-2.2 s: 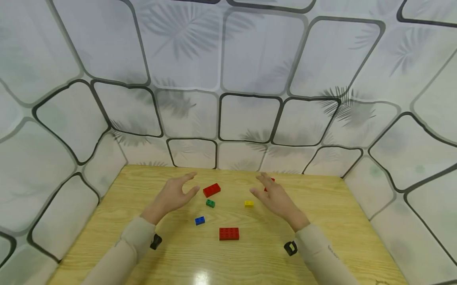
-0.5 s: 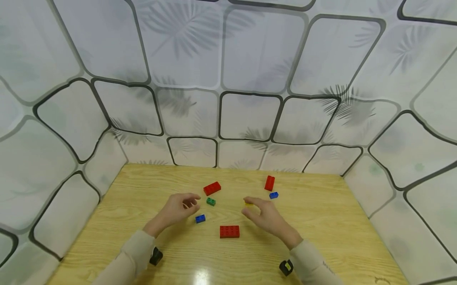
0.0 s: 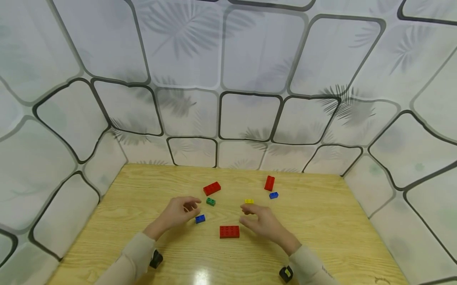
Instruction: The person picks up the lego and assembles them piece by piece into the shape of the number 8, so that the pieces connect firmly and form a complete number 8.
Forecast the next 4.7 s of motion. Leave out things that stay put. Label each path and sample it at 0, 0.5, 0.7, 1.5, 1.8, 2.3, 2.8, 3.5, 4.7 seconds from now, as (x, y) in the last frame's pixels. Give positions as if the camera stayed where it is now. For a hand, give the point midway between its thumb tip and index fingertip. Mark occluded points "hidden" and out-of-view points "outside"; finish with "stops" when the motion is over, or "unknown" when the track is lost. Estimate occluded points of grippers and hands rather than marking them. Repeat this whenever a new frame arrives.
small blue lego brick: (201, 219) (201, 219) (201, 219) (201, 219) (201, 219) (200, 221) (201, 221) (202, 222) (223, 223)
left hand: (200, 206) (201, 209) (201, 209) (202, 212) (202, 215) (202, 219) (201, 222) (202, 223) (224, 225)
right hand: (240, 213) (237, 222) (236, 225) (236, 228) stops

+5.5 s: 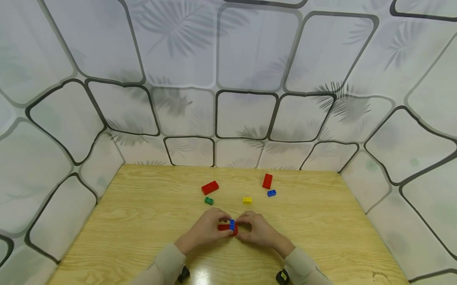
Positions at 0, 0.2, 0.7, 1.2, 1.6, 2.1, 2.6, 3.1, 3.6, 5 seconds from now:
left hand: (233, 226) (234, 227) (235, 228) (236, 227) (235, 228) (236, 228) (236, 227) (236, 228) (235, 228) (226, 216)

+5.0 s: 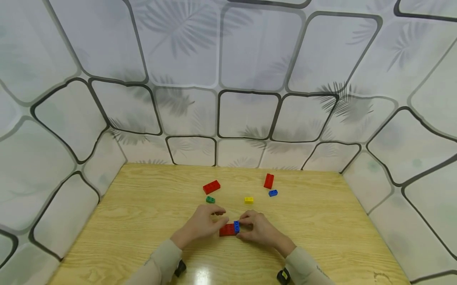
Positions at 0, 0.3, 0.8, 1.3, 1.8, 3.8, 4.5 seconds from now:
left hand: (227, 215) (219, 208) (211, 205) (211, 202) (212, 202) (210, 204) (212, 210)

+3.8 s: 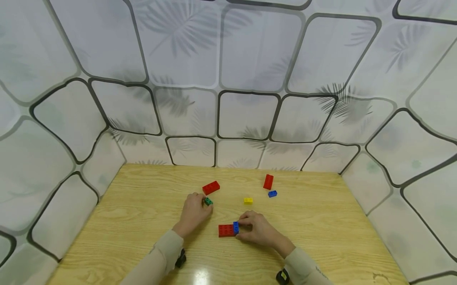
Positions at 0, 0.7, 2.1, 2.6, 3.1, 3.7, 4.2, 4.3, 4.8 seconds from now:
small green lego brick: (208, 201) (211, 206) (216, 221) (220, 225) stops
left hand: (209, 204) (212, 211) (218, 224) (221, 227) stops

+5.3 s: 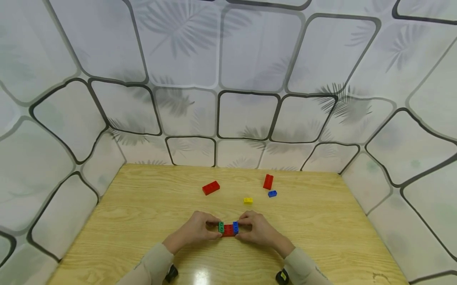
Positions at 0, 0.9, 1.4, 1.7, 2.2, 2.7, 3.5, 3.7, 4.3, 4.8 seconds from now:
left hand: (222, 229) (222, 229) (222, 228) (222, 228) (222, 228) (208, 211) (204, 192) stops

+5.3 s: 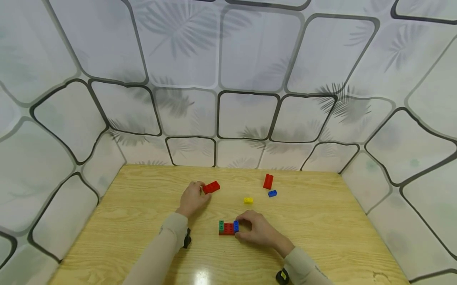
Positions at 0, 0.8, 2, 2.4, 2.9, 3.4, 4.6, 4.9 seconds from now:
long red lego brick: (211, 188) (210, 188) (219, 195) (224, 201) (230, 214) (231, 220) stops
left hand: (207, 191) (206, 191) (215, 198) (220, 205) (225, 216) (227, 221) stops

